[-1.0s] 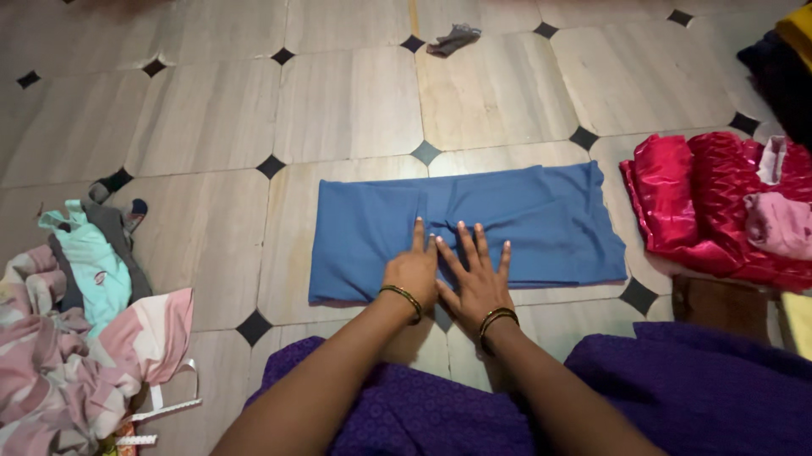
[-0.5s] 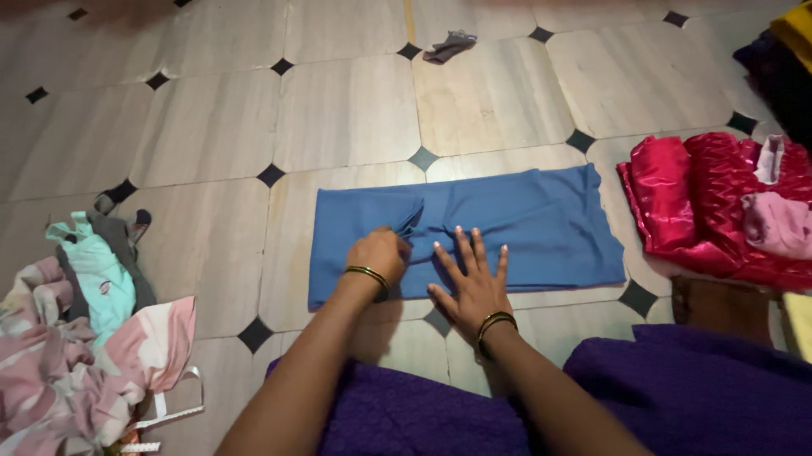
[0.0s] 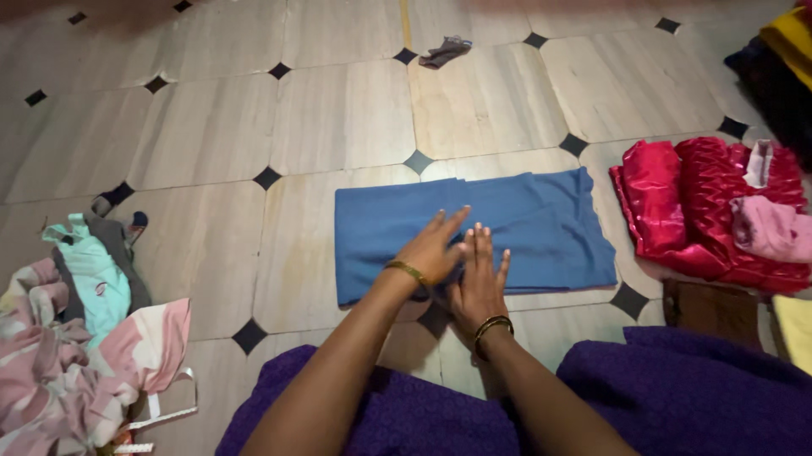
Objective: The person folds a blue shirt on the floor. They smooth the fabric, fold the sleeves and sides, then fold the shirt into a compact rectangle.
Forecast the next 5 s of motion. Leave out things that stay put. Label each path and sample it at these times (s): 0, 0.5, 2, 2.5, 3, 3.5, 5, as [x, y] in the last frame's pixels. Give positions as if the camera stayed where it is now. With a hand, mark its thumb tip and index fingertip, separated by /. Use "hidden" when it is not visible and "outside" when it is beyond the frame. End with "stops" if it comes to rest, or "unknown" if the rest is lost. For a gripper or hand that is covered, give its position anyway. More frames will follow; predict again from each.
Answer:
blue shirt: [473, 237] [481, 236] [470, 235] [469, 236] [482, 262] [503, 251] [523, 254]
left hand: [462, 249]/[465, 207] [374, 292]/[341, 252] [381, 250]/[352, 196] [361, 266]/[362, 234] [387, 260]/[358, 218] [445, 274]/[413, 219] [498, 249]/[482, 223]
right hand: [450, 283]/[472, 230] [464, 287]/[458, 252] [410, 247]/[417, 206] [417, 271]/[430, 224] [400, 248]/[412, 219] [544, 262]/[499, 199] [546, 217]/[545, 188]

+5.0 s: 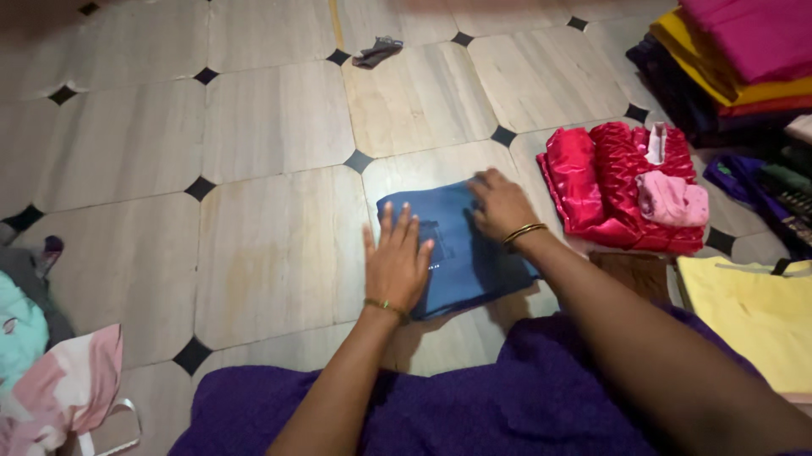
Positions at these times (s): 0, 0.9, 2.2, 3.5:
blue shirt: [454, 247] [440, 242] [377, 114] [380, 240]
left hand: [429, 244]/[414, 220] [398, 262]/[359, 237] [373, 159]/[383, 131] [421, 287]/[389, 254]
right hand: [474, 211]/[472, 184] [462, 245]/[466, 199] [478, 202]/[478, 169] [379, 265]/[364, 233]

